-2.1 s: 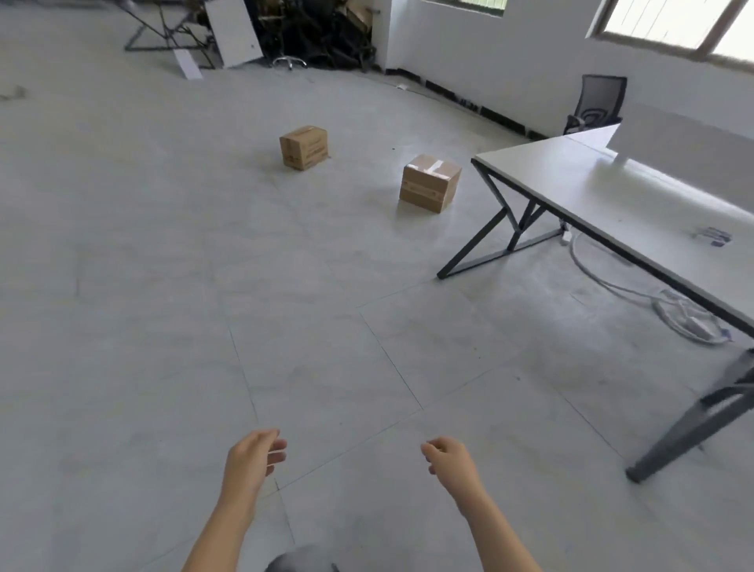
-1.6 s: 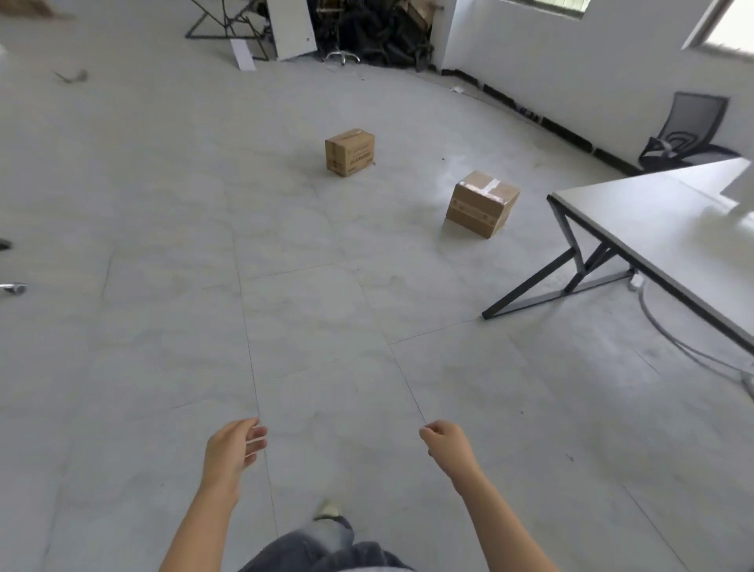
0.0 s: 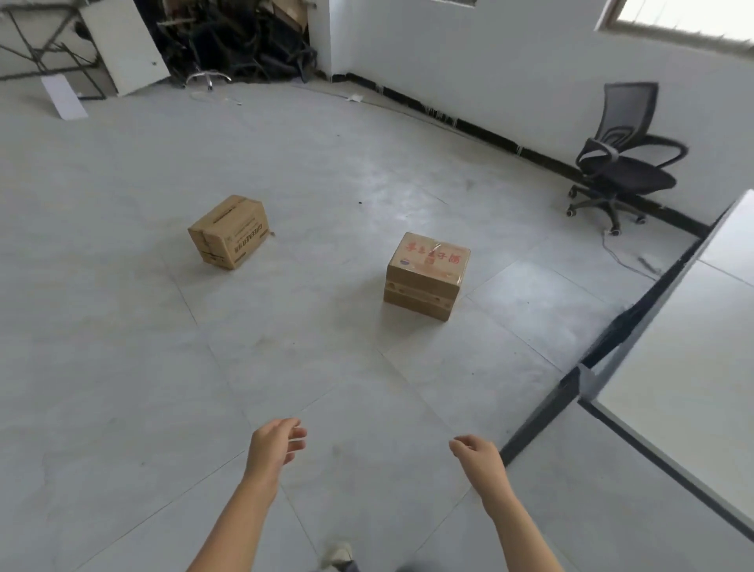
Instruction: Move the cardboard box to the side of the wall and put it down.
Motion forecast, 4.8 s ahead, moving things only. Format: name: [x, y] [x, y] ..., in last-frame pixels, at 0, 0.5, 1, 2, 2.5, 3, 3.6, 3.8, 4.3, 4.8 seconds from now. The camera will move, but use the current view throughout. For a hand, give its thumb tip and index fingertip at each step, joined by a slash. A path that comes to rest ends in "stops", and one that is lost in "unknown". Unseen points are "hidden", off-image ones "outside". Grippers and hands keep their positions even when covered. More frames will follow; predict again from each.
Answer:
cardboard box with red Chinese lettering: [426, 275] [426, 275] [426, 275] [426, 275] [425, 275] [464, 207] [549, 144] [523, 161] [388, 222] [281, 284]
left hand: [296, 424]/[303, 428] [374, 297]/[379, 298] [388, 249]/[391, 251] [411, 215]/[409, 219] [411, 243]/[407, 246] [446, 170]/[439, 169] [541, 95]/[544, 96] [543, 98]/[548, 97] [454, 131]/[464, 143] [384, 186]/[402, 188]
right hand: [452, 444]/[447, 450] [474, 305]/[473, 317] [473, 248]/[470, 250] [467, 232]/[468, 237] [455, 258]/[461, 259] [504, 187]/[514, 192] [571, 121]/[582, 117] [518, 128]/[520, 118] [302, 177]/[298, 165] [121, 212]/[108, 198]

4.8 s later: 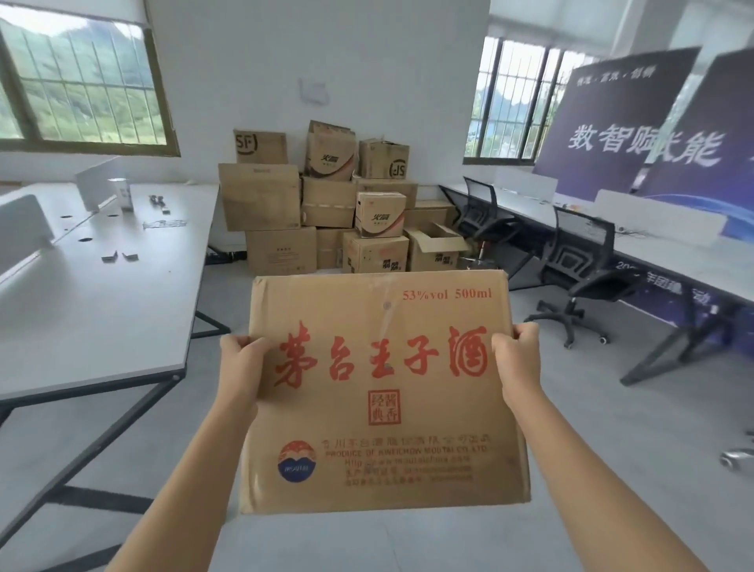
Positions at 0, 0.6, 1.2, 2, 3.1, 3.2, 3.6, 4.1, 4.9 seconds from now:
cardboard box with red Chinese lettering: [384, 390] [399, 322] [405, 271] [398, 226] [435, 201] [437, 197] [441, 194] [431, 162] [369, 154]
left hand: [271, 340]/[255, 336] [329, 272]/[318, 276] [362, 230]/[355, 231] [368, 197]/[363, 197] [415, 181]/[409, 182] [417, 177]/[412, 178] [423, 176]/[418, 176] [413, 149]/[410, 146] [353, 146]/[349, 143]
right hand: [497, 343]/[504, 336] [471, 268]/[474, 264] [452, 227]/[458, 233] [431, 197]/[436, 201] [459, 180]/[461, 183] [461, 177]/[463, 180] [463, 177]/[465, 180] [451, 149]/[452, 150] [389, 145]/[390, 146]

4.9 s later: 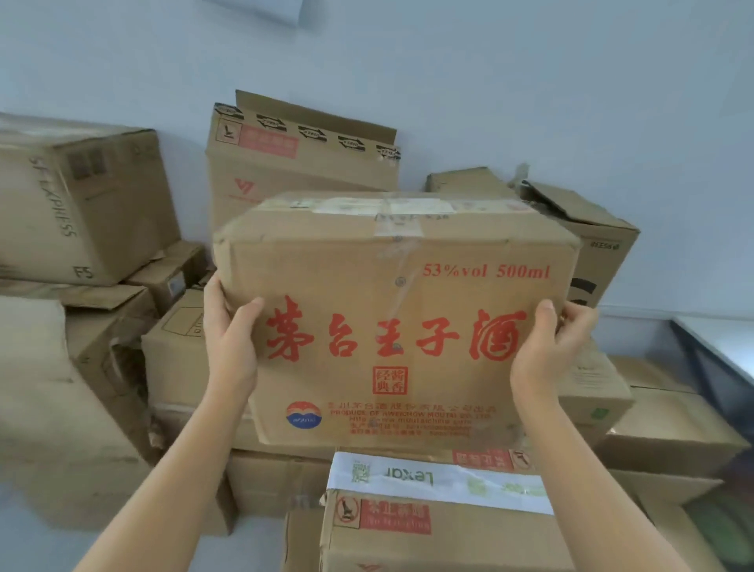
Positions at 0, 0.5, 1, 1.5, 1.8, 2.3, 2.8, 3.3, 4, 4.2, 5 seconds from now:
cardboard box with red Chinese lettering: [392, 324] [477, 318] [477, 327] [468, 325] [468, 325] [468, 325] [468, 325] hidden hidden hidden hidden
left hand: [259, 296]/[244, 265] [397, 317]/[369, 284] [397, 347]/[373, 328] [363, 392]/[340, 371] [387, 486]/[399, 487] outside outside unknown
right hand: [547, 302]/[553, 307] [571, 335]/[603, 333] [568, 365]/[599, 357] [563, 403]/[602, 396] [578, 503]/[587, 492] outside outside unknown

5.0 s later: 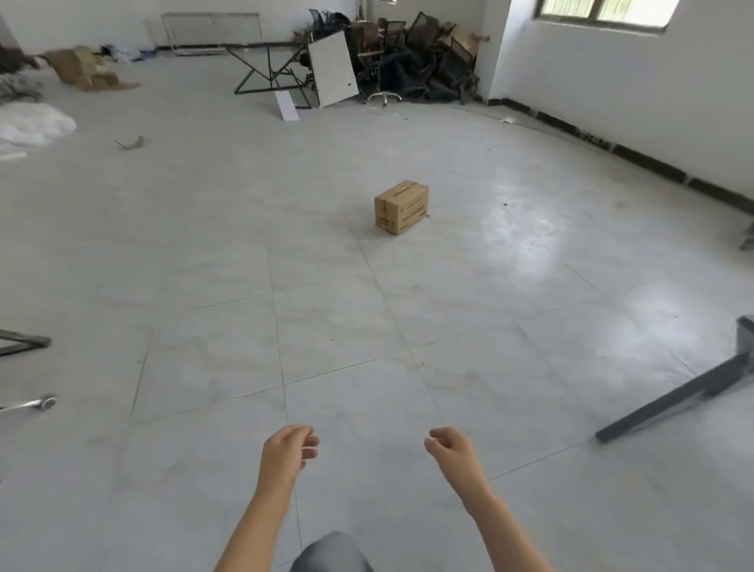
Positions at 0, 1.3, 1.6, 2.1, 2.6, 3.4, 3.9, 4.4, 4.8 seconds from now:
GREENER cardboard box with black print: [402, 206] [402, 206] [402, 206] [402, 206] [402, 206] [402, 206] [402, 206] [403, 208] [399, 181]
left hand: [308, 431]/[316, 437] [357, 190]/[361, 189] [372, 178]/[376, 178] [406, 145]/[408, 144] [431, 133]/[434, 134] [401, 133]/[404, 131] [391, 179]/[392, 174] [394, 198]/[388, 204] [387, 164]/[380, 169]
right hand: [427, 442]/[428, 433] [416, 194]/[417, 198] [427, 184]/[429, 189] [452, 151]/[453, 156] [475, 132]/[476, 136] [442, 126]/[442, 130] [426, 166]/[427, 168] [423, 189]/[425, 191] [418, 157]/[418, 159]

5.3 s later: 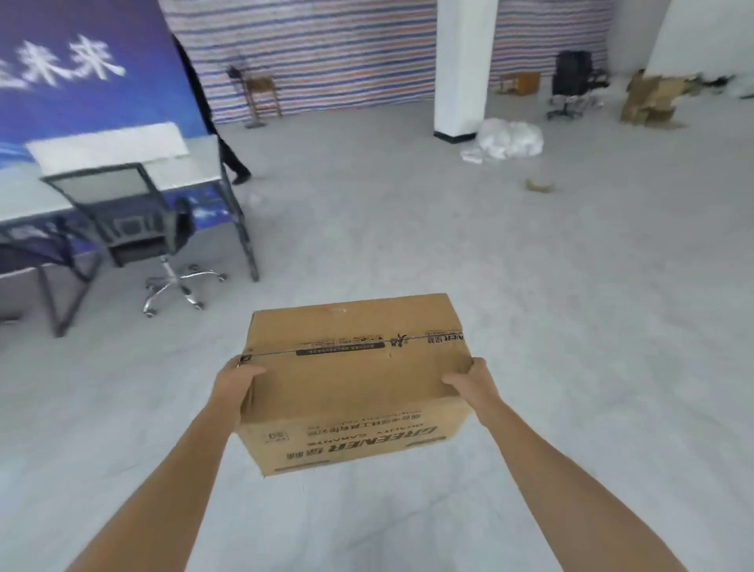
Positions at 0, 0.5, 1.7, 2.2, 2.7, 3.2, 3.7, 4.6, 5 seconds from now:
GREENER cardboard box with black print: [356, 383] [162, 394] outside outside outside outside outside outside outside
left hand: [263, 369]/[260, 356] outside outside outside outside outside outside unknown
right hand: [440, 379]/[463, 369] [228, 319]/[252, 315] outside outside outside outside outside outside outside

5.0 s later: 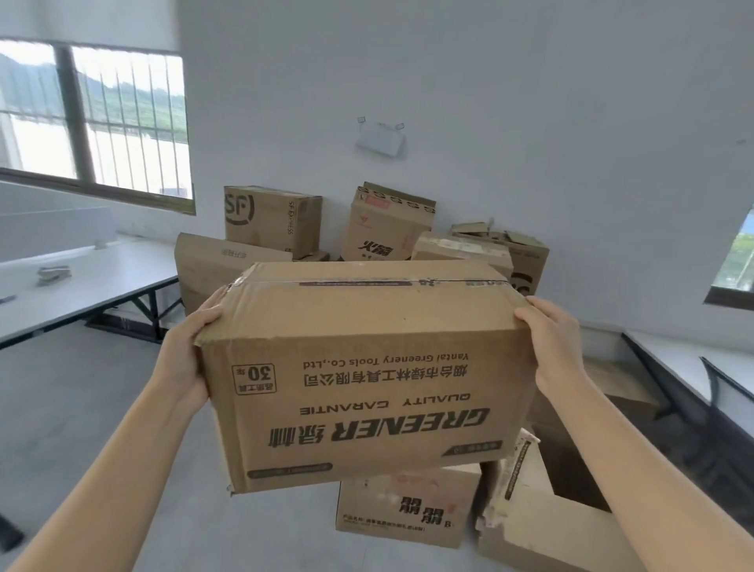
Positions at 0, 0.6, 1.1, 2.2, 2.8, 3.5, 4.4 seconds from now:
GREENER cardboard box with black print: [368, 372] [429, 237] [453, 191] [469, 216] [469, 218] [468, 214] [476, 203]
left hand: [222, 305]/[235, 282] [354, 205]/[360, 192] [398, 172]/[408, 162] [423, 241]/[415, 231] [421, 249]/[411, 240] [424, 241]/[414, 234] [435, 224]/[421, 222]
right hand: [514, 302]/[511, 293] [515, 216]/[517, 206] [524, 181]/[526, 174] [501, 253]/[521, 242] [502, 250]/[518, 247] [507, 229]/[527, 224] [505, 225]/[521, 218]

